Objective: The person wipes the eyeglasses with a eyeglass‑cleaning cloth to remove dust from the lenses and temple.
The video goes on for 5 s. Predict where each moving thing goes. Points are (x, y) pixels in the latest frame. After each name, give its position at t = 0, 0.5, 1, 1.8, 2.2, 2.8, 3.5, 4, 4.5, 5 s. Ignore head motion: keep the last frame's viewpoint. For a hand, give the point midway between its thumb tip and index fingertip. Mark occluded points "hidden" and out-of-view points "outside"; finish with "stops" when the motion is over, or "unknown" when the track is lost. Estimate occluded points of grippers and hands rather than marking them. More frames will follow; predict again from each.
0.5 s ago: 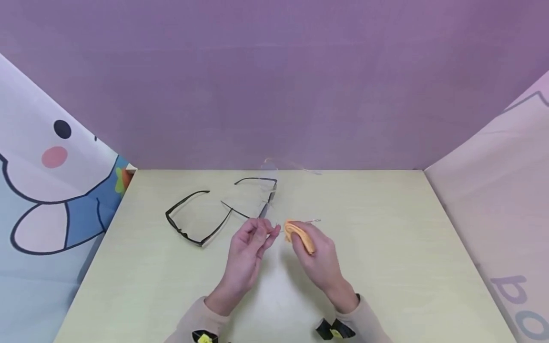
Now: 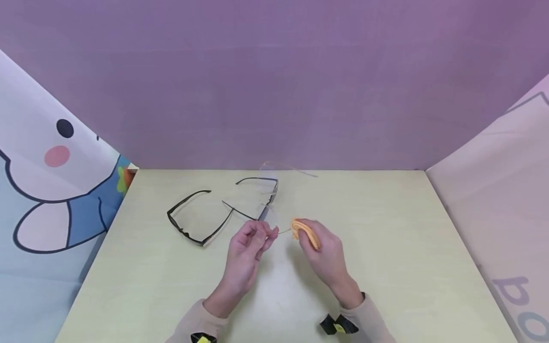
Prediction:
thin gold wire-frame eyeglasses: (268, 197) (268, 199) (277, 210) (305, 247) (305, 248) (306, 249) (307, 247) (305, 247) (302, 243) (302, 243)
orange eyeglass-cleaning cloth: (305, 232) (313, 229) (326, 220) (328, 211) (328, 214) (328, 215) (327, 215) (327, 215) (324, 219) (320, 222)
left hand: (264, 232) (265, 233) (271, 241) (289, 273) (289, 272) (290, 276) (290, 272) (290, 272) (287, 270) (285, 271)
right hand: (297, 228) (305, 226) (320, 215) (321, 210) (320, 211) (321, 212) (320, 211) (319, 213) (316, 217) (313, 219)

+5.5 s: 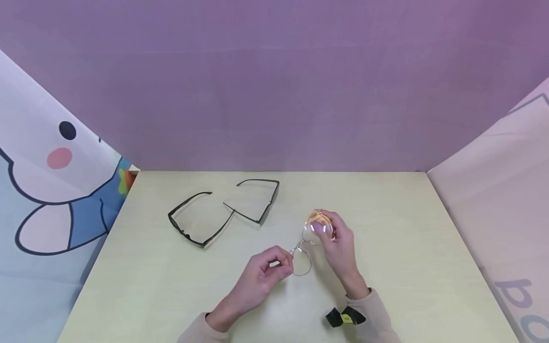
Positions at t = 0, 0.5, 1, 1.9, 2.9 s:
thin gold wire-frame eyeglasses: (305, 245) (308, 246) (310, 238) (313, 229) (313, 230)
orange eyeglass-cleaning cloth: (320, 222) (331, 230) (341, 242) (342, 252) (335, 255)
left hand: (288, 272) (289, 267) (290, 251) (296, 235) (294, 234)
right hand: (313, 220) (322, 227) (333, 240) (334, 250) (327, 253)

